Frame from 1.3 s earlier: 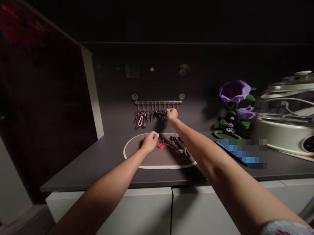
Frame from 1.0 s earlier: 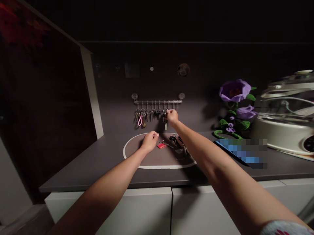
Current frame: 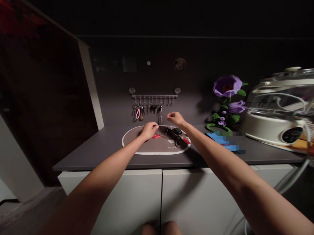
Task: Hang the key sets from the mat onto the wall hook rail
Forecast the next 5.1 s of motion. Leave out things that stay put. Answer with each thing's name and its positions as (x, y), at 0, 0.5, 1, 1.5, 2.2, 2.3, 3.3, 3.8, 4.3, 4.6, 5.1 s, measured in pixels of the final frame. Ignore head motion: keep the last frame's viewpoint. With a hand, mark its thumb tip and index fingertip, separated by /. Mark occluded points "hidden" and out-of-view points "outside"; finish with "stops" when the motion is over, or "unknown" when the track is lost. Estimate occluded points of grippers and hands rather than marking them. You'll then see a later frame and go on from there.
key set with brown leather fob: (169, 131) (169, 131) (167, 130) (166, 126) (165, 123) (166, 123) (168, 114) (163, 109) (162, 112) (163, 114) (165, 113)
left hand: (157, 127)/(159, 128) (162, 125)/(164, 126) (162, 127)/(163, 127) (163, 122)/(165, 124) (164, 118)/(164, 118) (165, 117)/(164, 118) (159, 119)/(161, 121) (158, 118)/(160, 120) (158, 119)/(160, 121) (159, 120)/(161, 122) (166, 124)/(167, 126)
right hand: (167, 118)/(167, 119) (170, 126)/(171, 127) (168, 127)/(168, 127) (167, 121)/(166, 123) (166, 118)/(167, 118) (166, 118)/(168, 118) (170, 103)/(170, 105) (167, 100)/(166, 102) (166, 103)/(165, 105) (166, 105)/(167, 105) (172, 113)/(173, 112)

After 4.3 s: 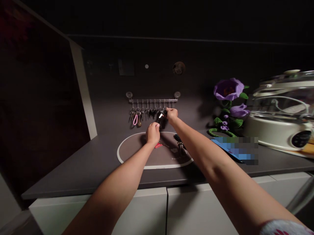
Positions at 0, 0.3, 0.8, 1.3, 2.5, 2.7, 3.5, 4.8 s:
key bunch with green car fob and braided cord: (180, 144) (180, 144) (180, 144) (180, 144) (182, 142) (182, 143) (174, 139) (170, 139)
left hand: (158, 125)/(160, 127) (160, 126)/(162, 129) (167, 131)/(169, 133) (171, 135)/(172, 136) (174, 138)/(178, 135) (174, 136)/(177, 134) (171, 131)/(175, 130) (167, 126)/(168, 127)
right hand: (166, 107)/(165, 110) (166, 109)/(166, 110) (173, 118)/(174, 118) (182, 136)/(183, 137) (180, 127)/(181, 134) (179, 127)/(179, 132) (176, 128)/(178, 132) (176, 132)/(174, 131)

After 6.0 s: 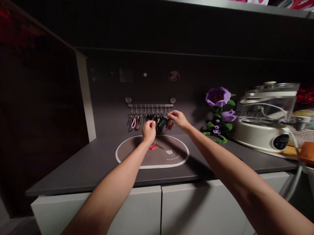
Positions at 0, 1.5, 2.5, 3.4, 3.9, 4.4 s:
key with red tag: (154, 148) (154, 148) (154, 148) (157, 137) (162, 134) hidden
left hand: (154, 122)/(155, 123) (153, 126)/(154, 126) (155, 145)/(153, 144) (158, 132)/(158, 134) (160, 129)/(158, 131) (157, 130)/(157, 132)
right hand: (168, 115)/(168, 116) (168, 113)/(168, 115) (160, 141)/(161, 142) (160, 135)/(160, 135) (163, 130)/(164, 131) unknown

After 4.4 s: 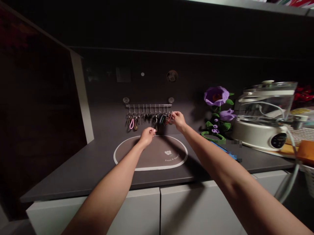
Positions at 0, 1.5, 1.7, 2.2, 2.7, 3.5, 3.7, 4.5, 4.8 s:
key set with pink loop strap: (132, 123) (132, 123) (132, 123) (132, 123) (132, 123) (138, 117) (139, 114) (133, 120) (133, 151)
key set with golden-brown pendant: (136, 124) (136, 124) (136, 124) (136, 124) (136, 124) (144, 117) (144, 114) (139, 120) (130, 143)
key with red tag: hidden (169, 118) (169, 118) (169, 118) (169, 118) (172, 113) (172, 112) (168, 112) (165, 122)
key set with brown leather fob: (156, 122) (156, 122) (156, 122) (156, 122) (156, 122) (159, 121) (160, 120) (165, 126) (168, 131)
key bunch with green car fob and braided cord: (165, 119) (165, 119) (165, 119) (165, 119) (165, 119) (161, 113) (160, 110) (157, 115) (162, 142)
left hand: (155, 131)/(155, 132) (146, 149)/(132, 119) (139, 173)/(124, 138) (133, 137)/(124, 122) (135, 115)/(134, 116) (135, 111)/(142, 110) (134, 109)/(141, 107) (137, 112)/(140, 113) (135, 137)/(136, 135)

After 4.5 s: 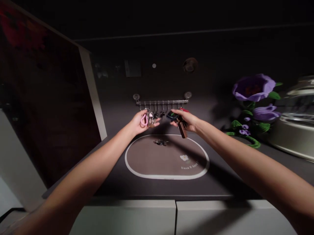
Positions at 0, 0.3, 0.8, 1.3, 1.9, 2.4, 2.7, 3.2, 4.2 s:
key set with pink loop strap: (144, 121) (144, 154) stops
key set with golden-brown pendant: (151, 121) (141, 145) (139, 148) (139, 148) (139, 148) (139, 148) (139, 148) (139, 148) (137, 146)
key with red tag: (185, 111) (180, 123) (173, 139) stops
key set with brown leather fob: (183, 129) (185, 135) (190, 145) (194, 154) stops
key bunch with green car fob and braided cord: (173, 116) (178, 149) stops
small black-headed key set: (163, 116) (163, 116) (163, 116) (161, 104) hidden hidden hidden hidden hidden
left hand: (148, 111)/(151, 113) (146, 139)/(148, 136) (142, 146)/(146, 139) (146, 141)/(147, 141) (147, 135)/(139, 147) (130, 135)/(128, 155) (134, 133)/(134, 152) (144, 130)/(144, 132) (141, 140)/(144, 142)
right hand: (172, 110)/(172, 115) (174, 140)/(179, 141) (161, 119)/(166, 118) (161, 107)/(161, 111) (165, 133)/(174, 148) (188, 134)/(191, 156) (180, 129)/(182, 149) (151, 126)/(150, 128) (148, 140)/(147, 142)

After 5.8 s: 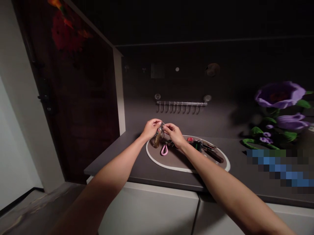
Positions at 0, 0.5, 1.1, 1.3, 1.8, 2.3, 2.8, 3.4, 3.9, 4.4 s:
key set with pink loop strap: (164, 149) (164, 149) (164, 149) (164, 149) (164, 149) (164, 149) (164, 150) (159, 148) (159, 142) (161, 139)
key set with golden-brown pendant: (158, 136) (159, 123) (157, 115) (157, 116) (158, 117) stops
left hand: (161, 123)/(162, 122) (152, 119)/(154, 123) (154, 121)/(154, 125) (154, 122)/(155, 125) (157, 124)/(157, 127) (164, 134)/(165, 136) (169, 144)/(169, 144) (165, 142)/(167, 143) (168, 135)/(167, 135) (166, 129)/(164, 129)
right hand: (164, 126)/(163, 127) (163, 114)/(163, 116) (161, 111)/(160, 111) (161, 112)/(159, 112) (162, 115)/(161, 115) (169, 128)/(168, 128) (171, 140)/(170, 140) (174, 142)/(169, 142) (171, 138)/(169, 138) (171, 132)/(170, 131)

